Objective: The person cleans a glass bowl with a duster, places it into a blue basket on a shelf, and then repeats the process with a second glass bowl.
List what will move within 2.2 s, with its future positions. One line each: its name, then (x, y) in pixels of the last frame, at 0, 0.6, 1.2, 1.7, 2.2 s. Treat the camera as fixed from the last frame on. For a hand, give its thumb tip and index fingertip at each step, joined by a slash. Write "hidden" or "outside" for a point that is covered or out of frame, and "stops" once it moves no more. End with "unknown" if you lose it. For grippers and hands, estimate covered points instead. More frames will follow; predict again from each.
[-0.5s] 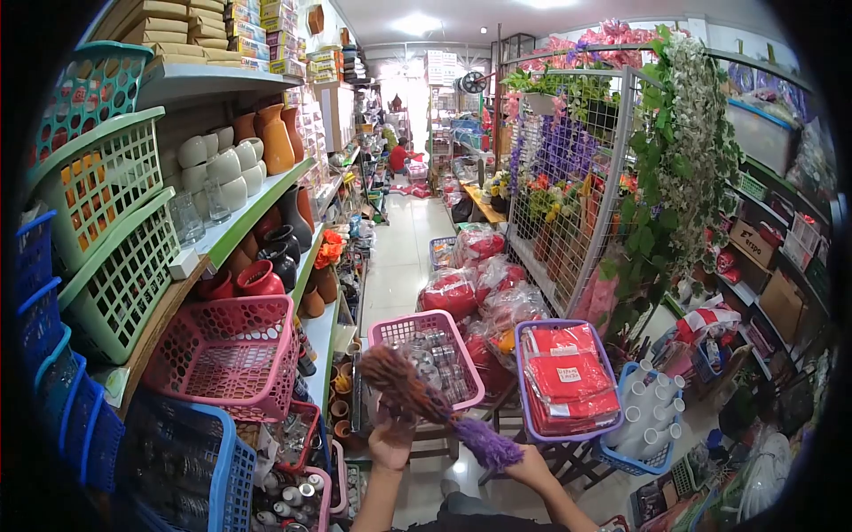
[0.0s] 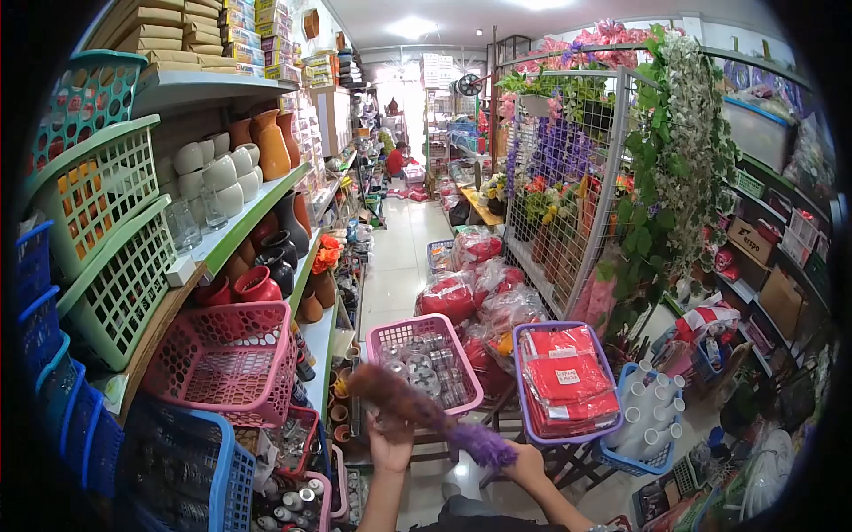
brown and purple feather duster: (429, 414) (423, 410) (422, 347) (420, 356) (408, 330)
clear glass bowl: (391, 420) (410, 418) (418, 367) (405, 372) (392, 359)
left hand: (376, 416)/(388, 402) (388, 407)/(405, 394) (407, 368)/(414, 363) (399, 374)/(400, 371) (382, 363)/(383, 359)
right hand: (491, 460)/(495, 449) (486, 450)/(491, 437) (475, 383)/(478, 375) (446, 387)/(454, 376) (411, 344)/(404, 341)

